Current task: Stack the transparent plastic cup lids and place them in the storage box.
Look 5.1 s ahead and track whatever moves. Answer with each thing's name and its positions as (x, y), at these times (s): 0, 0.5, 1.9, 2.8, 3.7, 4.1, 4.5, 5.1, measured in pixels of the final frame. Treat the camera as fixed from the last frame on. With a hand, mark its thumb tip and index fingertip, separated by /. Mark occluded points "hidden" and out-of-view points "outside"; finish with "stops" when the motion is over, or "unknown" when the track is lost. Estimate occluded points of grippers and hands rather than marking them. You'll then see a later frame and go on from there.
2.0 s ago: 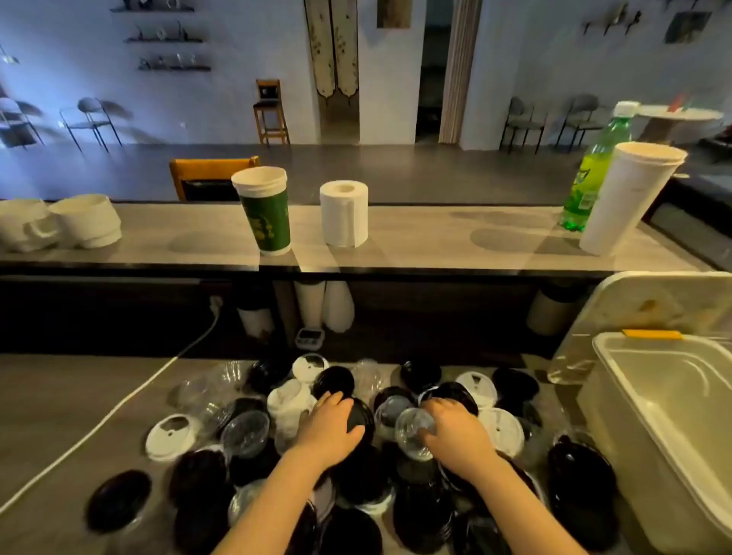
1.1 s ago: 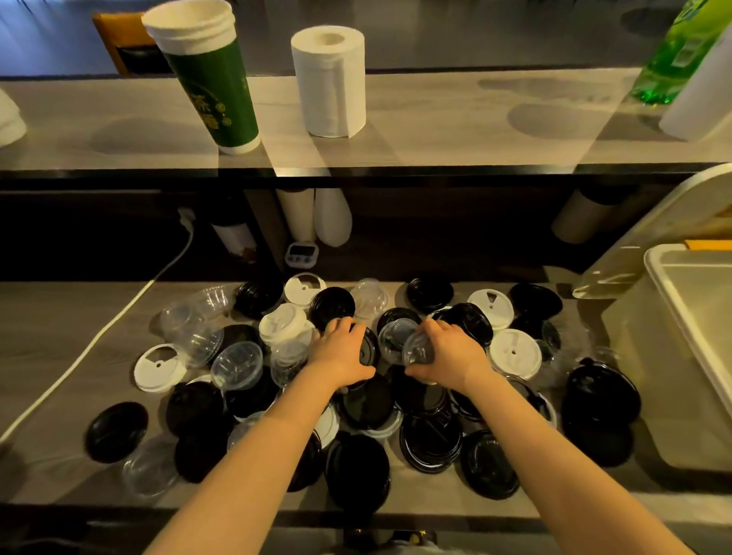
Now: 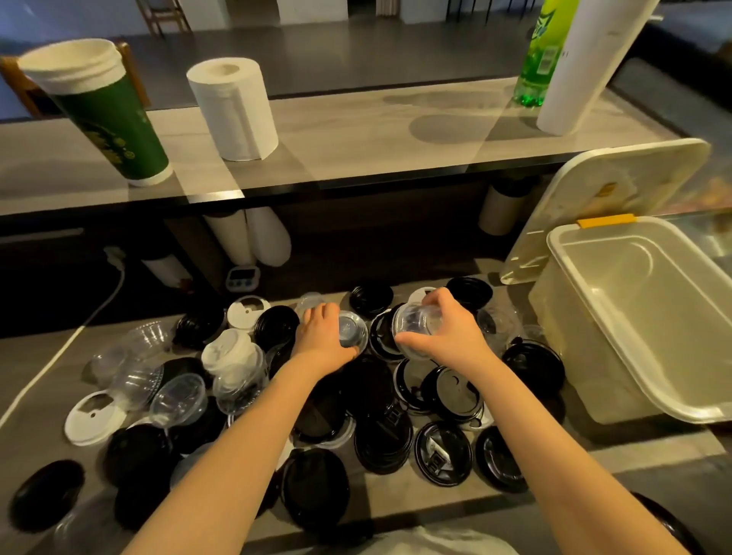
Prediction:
transparent plastic cup lid: (416, 326) (371, 332) (297, 396) (257, 374) (181, 366) (126, 388) (126, 407) (130, 421)
transparent plastic cup lid: (349, 332) (325, 353) (281, 413) hidden hidden hidden hidden hidden
transparent plastic cup lid: (178, 399) (178, 399) (178, 399) (183, 393) (115, 426) (113, 421) hidden hidden
left hand: (359, 345)/(339, 311) (347, 371)/(320, 327) (269, 395)/(284, 381) (192, 413)/(193, 391) (96, 398)/(98, 407) (86, 388)/(108, 378) (68, 391)/(112, 368) (88, 395)/(129, 378)
right hand: (394, 334)/(420, 304) (346, 347)/(373, 304) (276, 440)/(271, 349) (246, 382)/(274, 352) (173, 386)/(190, 343) (103, 462)/(141, 358) (86, 474)/(147, 359) (91, 474)/(136, 378)

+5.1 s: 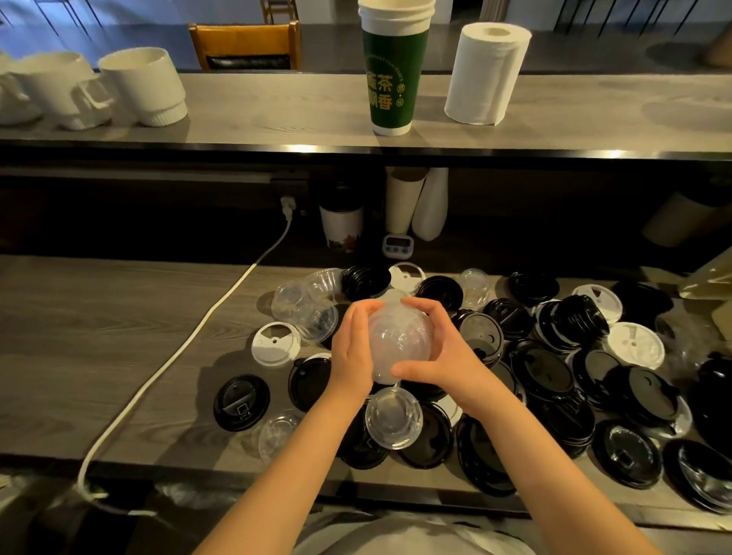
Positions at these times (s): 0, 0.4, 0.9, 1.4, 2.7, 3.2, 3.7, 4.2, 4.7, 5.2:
transparent plastic cup lid: (399, 339) (390, 356) (324, 363) (339, 367) (342, 351) (344, 342) (453, 319) (706, 309) outside outside
transparent plastic cup lid: (393, 418) (393, 418) (390, 417) (409, 366) hidden hidden hidden hidden hidden hidden
transparent plastic cup lid: (413, 343) (413, 343) (413, 343) hidden (411, 340) (422, 323) (491, 338) hidden hidden hidden
left hand: (364, 309)/(387, 303) (388, 365)/(383, 329) (332, 356)/(307, 347) (354, 361)/(313, 348) (342, 340)/(314, 321) (345, 337)/(312, 312) (457, 316)/(426, 282) (731, 306)/(664, 264) outside outside
right hand: (390, 375)/(397, 303) (400, 350)/(393, 312) (375, 445)/(375, 372) (395, 375)/(416, 332) (399, 340)/(406, 302) (405, 325)/(421, 289) (482, 352)/(502, 300) (713, 337)/outside outside outside

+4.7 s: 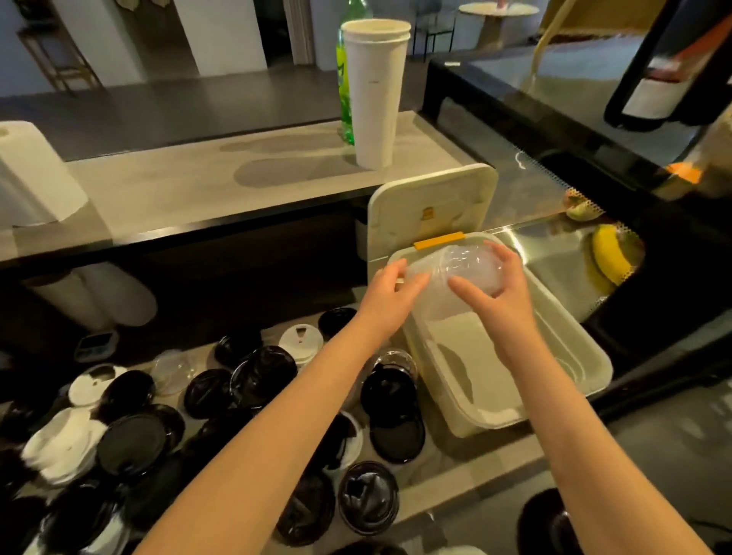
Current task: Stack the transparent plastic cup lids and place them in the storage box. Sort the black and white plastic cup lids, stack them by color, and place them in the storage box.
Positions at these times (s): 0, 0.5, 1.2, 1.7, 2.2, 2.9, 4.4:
transparent plastic cup lid: (455, 275) (443, 295) (423, 307) hidden hidden hidden hidden
black plastic cup lid: (314, 434) (314, 434) (314, 434) (314, 434) (317, 432) (302, 392) (219, 446)
black plastic cup lid: (280, 427) (280, 427) (280, 427) (280, 427) (280, 427) hidden (176, 466)
left hand: (426, 272)/(405, 257) (427, 318)/(414, 283) (427, 319)/(414, 283) (374, 316)/(362, 289) (283, 432)/(277, 401) (259, 402)/(249, 372) (148, 473)/(158, 452)
right hand: (448, 280)/(482, 240) (430, 306)/(449, 271) (418, 325)/(431, 281) (415, 301)/(414, 284) (326, 443)/(323, 397) (281, 432)/(290, 358) (164, 507)/(209, 409)

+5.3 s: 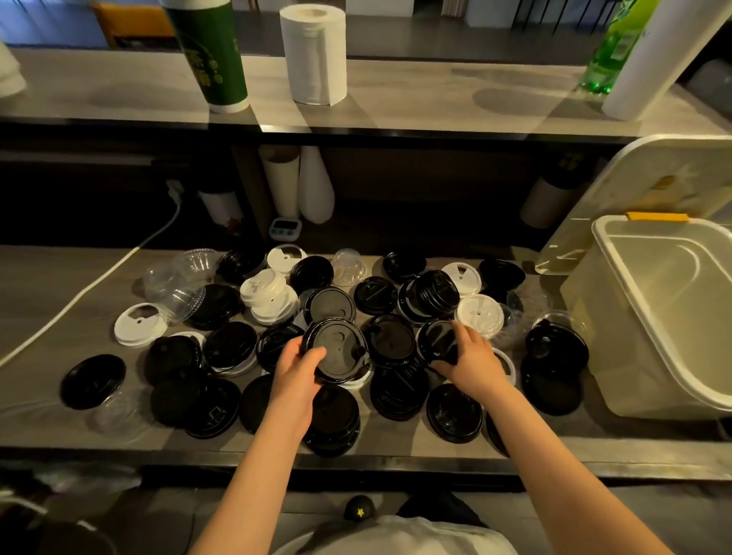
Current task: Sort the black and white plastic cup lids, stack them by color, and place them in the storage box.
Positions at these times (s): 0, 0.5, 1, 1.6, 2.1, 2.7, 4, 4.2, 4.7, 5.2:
black plastic cup lid: (439, 343) (438, 336) (375, 345) (363, 350) (305, 348) (265, 372) hidden hidden hidden hidden
black plastic cup lid: (332, 417) (332, 417) (332, 417) (332, 417) (332, 417) (321, 420) (387, 362) (401, 357) (449, 342) (467, 331)
left hand: (323, 348)/(324, 334) (323, 332)/(303, 319) (343, 335)/(358, 327) (348, 353)/(347, 331) (299, 355)/(280, 334) (256, 377)/(234, 361) (371, 361)/(364, 341) (385, 355)/(374, 334) (418, 343)/(403, 325) (424, 335)/(411, 320)
right hand: (432, 361)/(453, 318) (420, 356)/(444, 317) (357, 382)/(369, 323) (426, 369)/(424, 343) (396, 427)/(391, 402) (314, 434)/(330, 380) (408, 379)/(403, 353) (458, 365)/(456, 346) (470, 383)/(491, 344) (479, 378)/(498, 332)

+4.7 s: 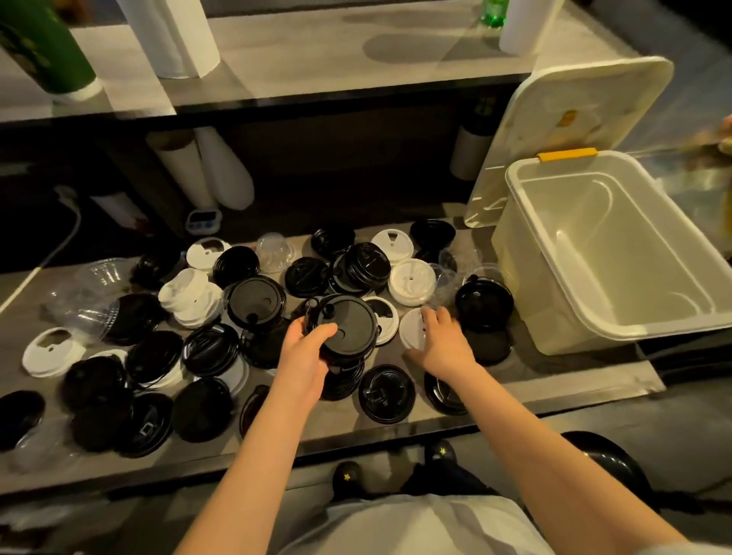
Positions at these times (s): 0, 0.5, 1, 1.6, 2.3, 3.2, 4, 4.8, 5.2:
black plastic cup lid: (345, 326) (356, 315) (452, 243) (596, 177) (568, 183) (620, 196) (600, 303) (590, 306) (581, 296)
white plastic cup lid: (417, 330) (420, 325) (528, 241) (634, 236) (560, 271) (568, 259) stops
left hand: (336, 326)/(323, 308) (341, 316)/(329, 302) (424, 248)/(404, 236) (553, 182)/(550, 176) (535, 187)/(523, 186) (591, 191)/(596, 183) (579, 251)/(568, 225) (582, 257)/(570, 230) (576, 260)/(565, 232)
right hand: (404, 352)/(423, 308) (409, 346)/(426, 296) (506, 265)/(526, 208) (614, 255)/(634, 218) (570, 287)/(558, 261) (620, 189)/(604, 169) (598, 301)/(569, 284) (609, 323)/(555, 299) (597, 306)/(548, 284)

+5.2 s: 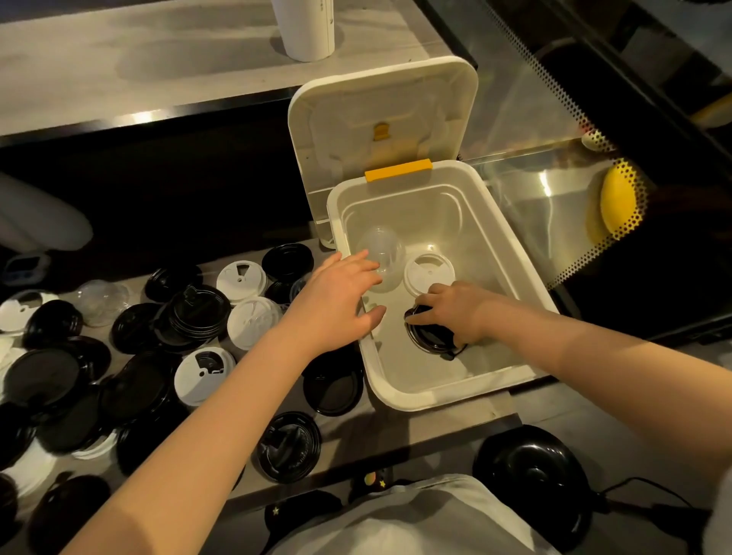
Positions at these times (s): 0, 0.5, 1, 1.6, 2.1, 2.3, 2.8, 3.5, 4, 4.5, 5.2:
black plastic cup lid: (325, 348) (325, 348) (325, 348) (315, 341) (264, 326) (248, 329) (189, 334) (213, 346) (216, 369) hidden hidden
black plastic cup lid: (333, 387) (333, 387) (333, 387) (333, 387) (333, 387) (333, 387) (331, 377) (334, 371) (260, 350) (239, 355) (195, 353)
left hand: (388, 305)/(385, 268) (368, 284)/(363, 241) (252, 309)/(247, 271) (261, 372)/(261, 336) (253, 338)/(237, 285) (232, 329)/(234, 305) (174, 339)/(169, 319) (202, 346)/(199, 329) (206, 342)/(225, 341) (216, 358)/(224, 333) (181, 357)/(175, 341)
right hand: (450, 338)/(403, 315) (427, 303)/(400, 262) (293, 302)/(287, 266) (307, 370)/(312, 336) (271, 331)/(270, 303) (262, 329)/(257, 291) (313, 400)/(348, 345) (301, 397)/(346, 347) (225, 395)/(261, 315) (221, 402)/(231, 315) (304, 389)/(327, 340)

